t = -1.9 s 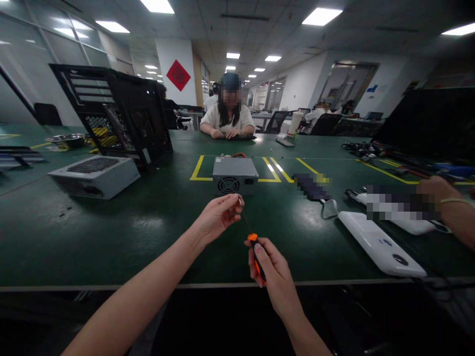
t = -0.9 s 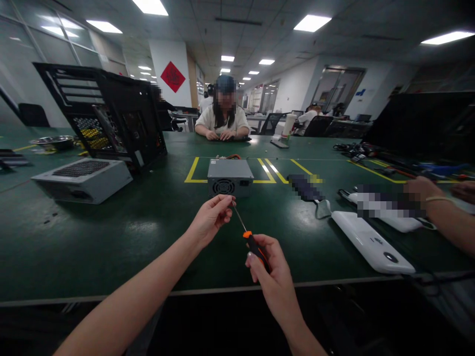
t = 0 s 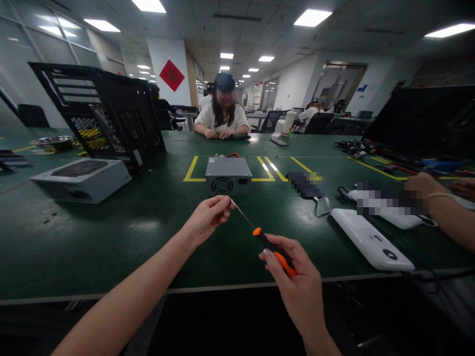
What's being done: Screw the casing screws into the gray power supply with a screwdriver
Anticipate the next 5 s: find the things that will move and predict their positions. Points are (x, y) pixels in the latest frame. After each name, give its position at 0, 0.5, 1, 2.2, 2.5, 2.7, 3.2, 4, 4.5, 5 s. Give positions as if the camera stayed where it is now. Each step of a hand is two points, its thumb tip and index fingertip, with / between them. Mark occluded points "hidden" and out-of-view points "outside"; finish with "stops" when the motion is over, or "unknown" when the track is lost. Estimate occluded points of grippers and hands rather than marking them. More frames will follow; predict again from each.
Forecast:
orange and black screwdriver: (260, 235) (263, 238) (259, 243) (250, 238) (249, 239) (251, 239) (253, 240) (253, 237) (251, 236) (256, 216)
small casing screw: (232, 200) (231, 204) (229, 206) (223, 200) (224, 199) (225, 199) (228, 200) (227, 199) (228, 202) (232, 188)
left hand: (231, 199)/(231, 204) (230, 199)/(231, 205) (232, 199)/(230, 209) (224, 195)/(228, 199) (224, 195)/(227, 199) (225, 196)/(228, 199) (228, 198)/(229, 202) (226, 197)/(232, 199) (228, 198)/(230, 200) (228, 194)/(232, 193)
right hand: (267, 252)/(267, 239) (276, 257)/(271, 245) (271, 264)/(262, 250) (259, 258)/(253, 246) (259, 262)/(251, 247) (259, 263)/(253, 247) (264, 267)/(257, 253) (261, 263)/(252, 249) (260, 260)/(252, 246) (265, 236)/(256, 224)

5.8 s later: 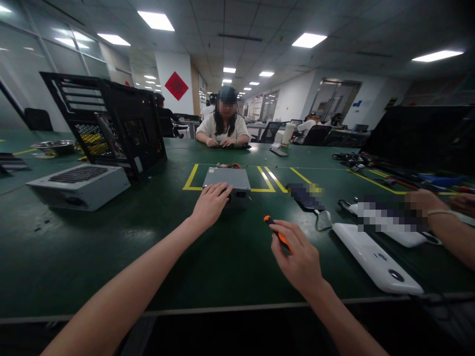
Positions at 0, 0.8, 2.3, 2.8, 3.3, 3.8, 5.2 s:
orange and black screwdriver: (270, 222) (264, 225) (253, 209) (254, 215) stops
left hand: (228, 198)/(235, 188) (224, 206)/(230, 192) stops
right hand: (276, 238)/(270, 226) (269, 238)/(263, 228) (261, 224)/(253, 215) (258, 232)/(252, 225) stops

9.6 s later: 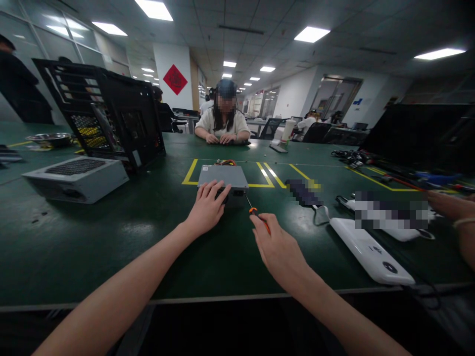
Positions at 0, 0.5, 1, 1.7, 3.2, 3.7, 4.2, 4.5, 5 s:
right hand: (258, 230)/(252, 217) (253, 225)/(252, 222) (251, 216)/(244, 217) (251, 218)/(248, 219) (253, 217)/(248, 218) (253, 220)/(255, 218) (259, 223)/(255, 212) (260, 227)/(258, 223) (260, 238)/(253, 219)

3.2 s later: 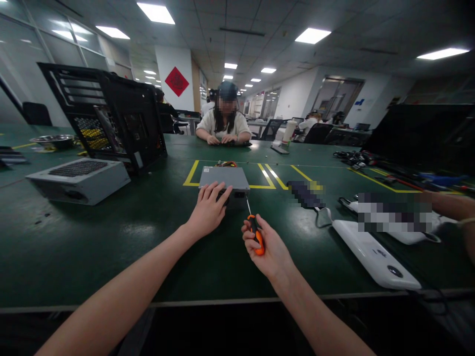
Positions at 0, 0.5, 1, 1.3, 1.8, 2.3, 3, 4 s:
orange and black screwdriver: (252, 222) (255, 219) (259, 209) (260, 208) (258, 207) (251, 207) (251, 210) (258, 211)
right hand: (254, 219)/(250, 220) (254, 222)/(256, 220) (260, 225)/(256, 214) (261, 230)/(259, 226) (262, 240)/(254, 221) (253, 237)/(245, 221) (250, 238)/(248, 223) (261, 228)/(253, 216)

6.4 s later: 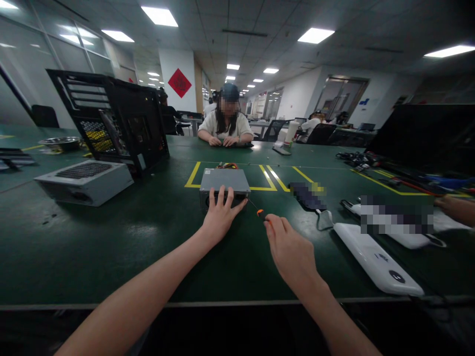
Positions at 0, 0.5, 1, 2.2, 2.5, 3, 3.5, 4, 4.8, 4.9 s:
orange and black screwdriver: (262, 215) (262, 215) (259, 217) (257, 223) (249, 216) (247, 214) (247, 214) (242, 219) (240, 226) (240, 224)
left hand: (233, 210)/(247, 199) (233, 210)/(248, 198) (233, 210)/(247, 198) (231, 213)/(243, 203) (227, 213)/(236, 204) (228, 212)/(236, 203) stops
right hand: (264, 228)/(264, 221) (262, 230)/(263, 220) (264, 233)/(259, 222) (264, 238)/(261, 225) (255, 231)/(252, 218) (254, 231)/(247, 218) (247, 228)/(247, 217) (244, 230)/(241, 222) (241, 223)/(236, 225) (241, 222)/(238, 224)

